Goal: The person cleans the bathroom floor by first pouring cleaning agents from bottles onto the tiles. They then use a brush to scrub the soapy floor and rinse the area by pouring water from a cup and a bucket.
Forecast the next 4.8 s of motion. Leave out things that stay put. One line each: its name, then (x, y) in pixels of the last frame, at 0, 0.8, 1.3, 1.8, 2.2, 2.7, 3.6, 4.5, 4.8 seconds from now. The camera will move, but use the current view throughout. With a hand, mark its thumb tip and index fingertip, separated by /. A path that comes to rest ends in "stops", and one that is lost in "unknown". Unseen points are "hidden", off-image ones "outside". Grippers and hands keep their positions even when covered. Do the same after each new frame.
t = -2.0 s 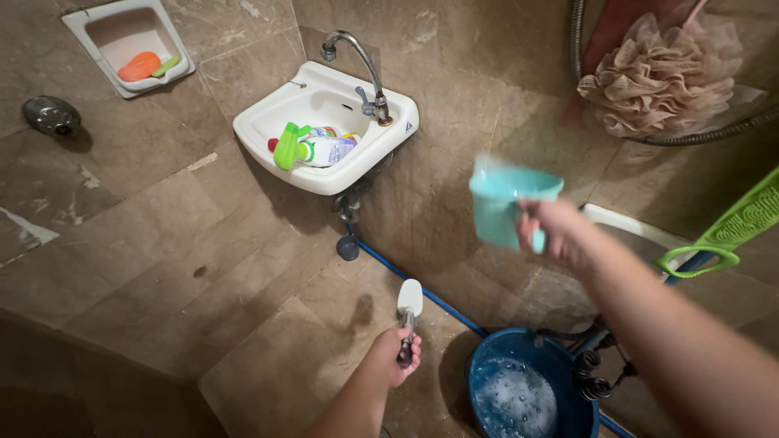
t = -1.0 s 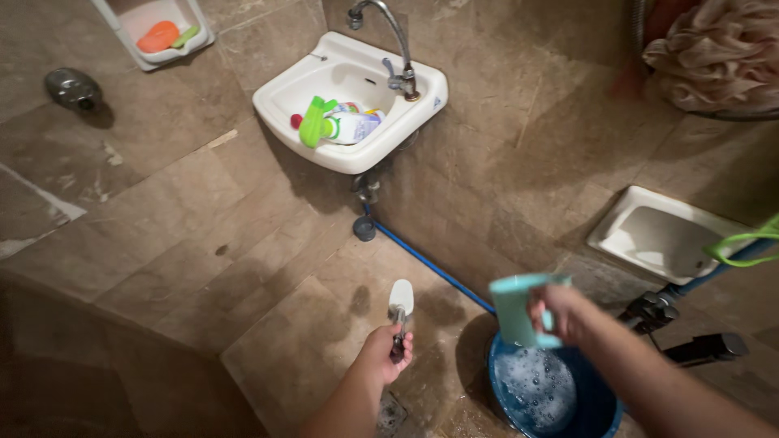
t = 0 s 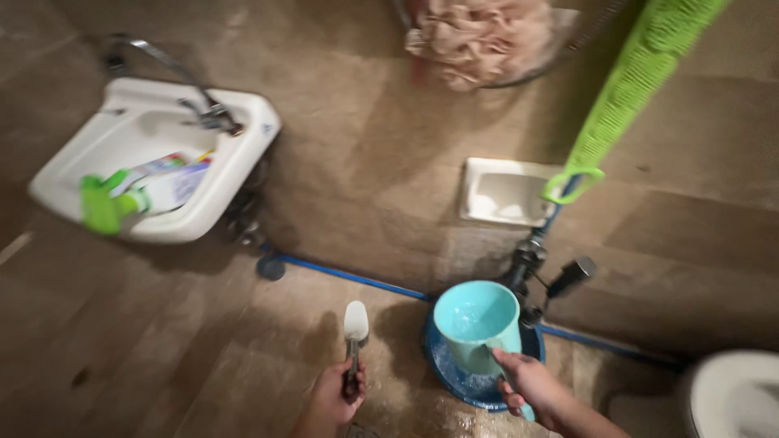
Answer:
turquoise plastic water dipper: (478, 327) (500, 314) outside (737, 329) outside (774, 351) (769, 361) outside outside
white scrub brush with grey handle: (355, 336) (366, 327) (415, 346) (538, 381) (521, 377) (564, 392) outside outside outside
left hand: (350, 359)/(358, 366) (353, 349)/(359, 354) (393, 364)/(397, 372) (503, 387)/(506, 399) (490, 387)/(495, 398) (532, 401)/(536, 413) outside outside outside
right hand: (498, 351)/(496, 368) (514, 335)/(503, 351) outside (752, 370)/(728, 389) outside outside/(773, 396) (758, 380)/(745, 393) outside outside

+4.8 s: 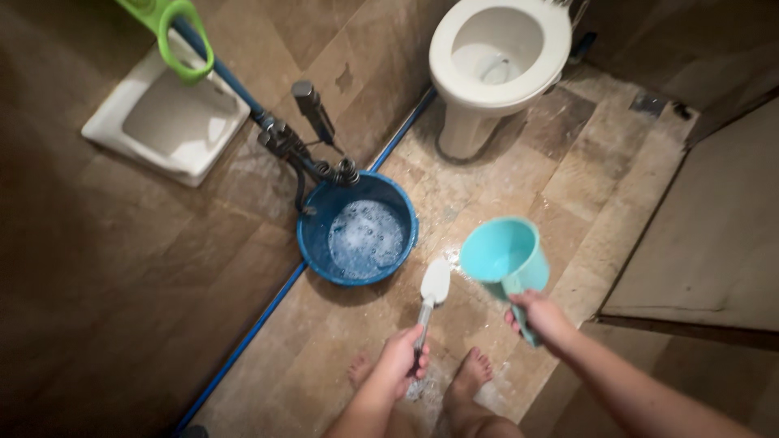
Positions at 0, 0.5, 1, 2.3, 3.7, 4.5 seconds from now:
turquoise plastic water dipper: (505, 259) (407, 222) (389, 220) (529, 294) (639, 246) (470, 218)
white scrub brush with grey handle: (432, 296) (411, 316) (407, 305) (454, 290) (518, 242) (484, 285)
left hand: (418, 326)/(425, 335) (403, 347)/(403, 356) (398, 330)/(398, 339) (447, 314)/(448, 325) (507, 256)/(506, 265) (482, 292)/(484, 305)
right hand: (514, 295)/(513, 302) (416, 263)/(419, 262) (392, 250)/(395, 253) (543, 307)/(540, 324) (650, 256)/(639, 265) (501, 254)/(496, 266)

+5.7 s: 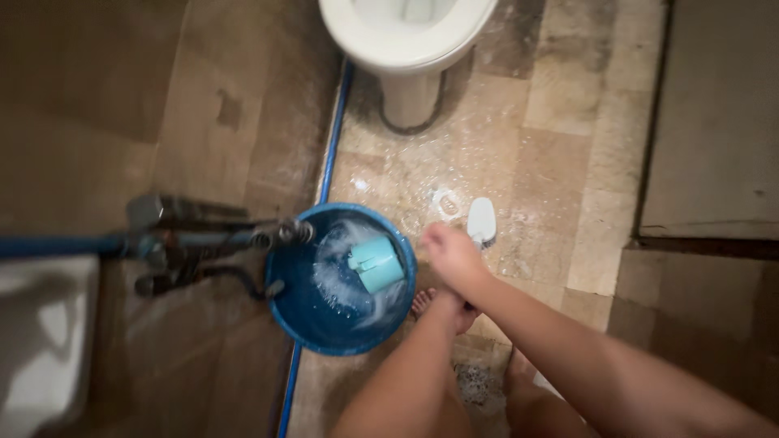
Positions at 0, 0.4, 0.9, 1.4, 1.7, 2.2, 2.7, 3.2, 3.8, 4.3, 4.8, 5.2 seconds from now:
white scrub brush with grey handle: (481, 230) (529, 202) (595, 171) (548, 170) (578, 127) (630, 131) (617, 117) (574, 113) (585, 117) (597, 123) (588, 121) (581, 119)
left hand: (467, 263)/(477, 267) (509, 232)/(521, 249) (603, 192)/(583, 208) (548, 167)/(542, 173) (537, 162)/(532, 167) (553, 150)/(551, 155) (534, 152)/(533, 155) (542, 149)/(540, 152) (537, 149)/(537, 152) (556, 147)/(559, 150) (571, 153)/(575, 163) (568, 137)/(570, 149)
right hand: (428, 240)/(427, 237) (536, 230)/(519, 240) (587, 201)/(577, 215) (549, 196)/(546, 213) (556, 163)/(554, 176) (616, 152)/(607, 173) (605, 136)/(598, 157) (577, 131)/(571, 154) (586, 136)/(581, 160) (604, 132)/(597, 155) (584, 133)/(569, 149) (573, 134)/(560, 144)

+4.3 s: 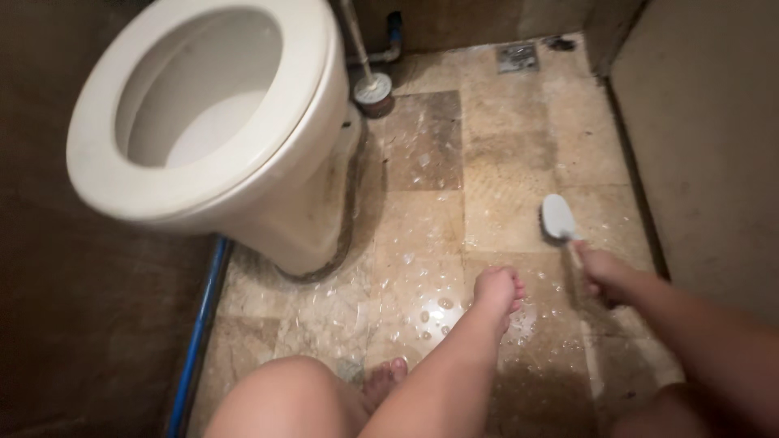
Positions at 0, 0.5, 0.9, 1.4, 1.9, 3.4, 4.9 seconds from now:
white scrub brush with grey handle: (562, 227) (550, 225) (539, 226) (541, 187) (594, 215) (552, 157) (536, 205)
left hand: (513, 273)/(518, 277) (539, 277)/(551, 291) (529, 253)/(537, 269) (527, 211)/(515, 231) (580, 242)/(558, 251) (538, 182)/(524, 195) (546, 251)/(524, 248)
right hand: (577, 238)/(579, 273) (550, 243)/(538, 267) (535, 247)/(521, 264) (613, 267)/(616, 277) (629, 244)/(622, 255) (602, 241)/(600, 254) (536, 235)/(523, 242)

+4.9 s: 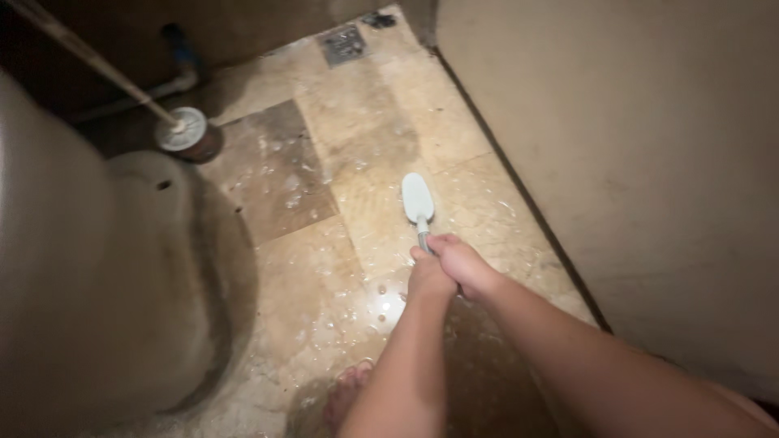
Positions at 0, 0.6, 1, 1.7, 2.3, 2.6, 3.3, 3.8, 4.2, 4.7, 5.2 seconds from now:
white scrub brush with grey handle: (420, 209) (355, 170) (382, 166) (328, 166) (319, 165) (377, 202) (361, 210) (352, 173) (354, 135) (366, 166) (398, 182)
left hand: (446, 259)/(425, 260) (361, 200)/(352, 204) (374, 197)/(365, 199) (343, 190)/(338, 198) (337, 197)/(327, 202) (390, 233)/(381, 244) (371, 236)/(359, 245) (362, 201)/(352, 205) (352, 167)/(342, 172) (371, 196)/(360, 196) (403, 216)/(393, 217)
right hand: (431, 240)/(422, 250) (448, 253)/(448, 259) (448, 245)/(443, 252) (478, 232)/(471, 244) (475, 230)/(468, 245) (466, 235)/(460, 251) (465, 239)/(461, 255) (466, 240)/(463, 258) (482, 241)/(478, 260) stops

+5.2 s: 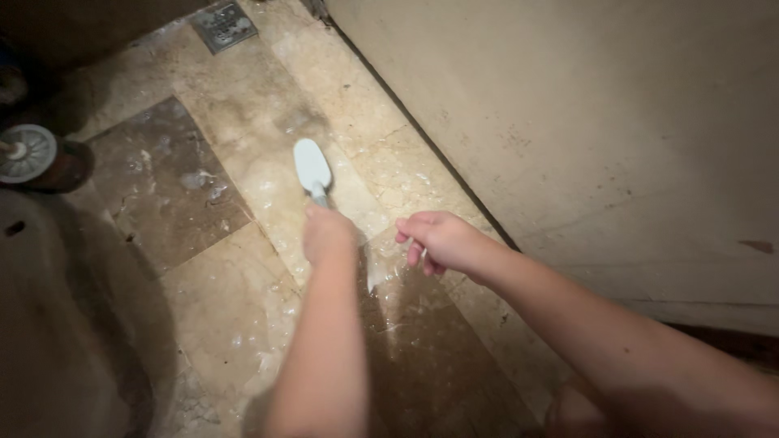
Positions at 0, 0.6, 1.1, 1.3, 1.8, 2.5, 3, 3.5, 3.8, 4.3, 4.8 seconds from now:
white scrub brush with grey handle: (313, 174) (318, 178) (288, 107) (331, 169) (323, 126) (238, 144) (315, 117) (243, 159) (341, 135) (236, 182) (163, 206)
left hand: (325, 210)/(317, 213) (332, 217)/(326, 224) (294, 142)/(289, 145) (341, 207)/(333, 206) (328, 164)/(325, 168) (243, 178)/(224, 190) (326, 169)/(310, 169) (257, 200)/(243, 200) (328, 192)/(316, 191) (258, 223)/(251, 223) (206, 239)/(190, 242)
right hand: (400, 223)/(401, 245) (407, 221)/(407, 242) (414, 220)/(415, 242) (403, 209)/(403, 232) (403, 208)/(402, 232) (415, 200)/(413, 224) (405, 208)/(402, 234) (394, 208)/(392, 235) (387, 205)/(384, 236) (375, 212)/(375, 241) (360, 219)/(361, 249)

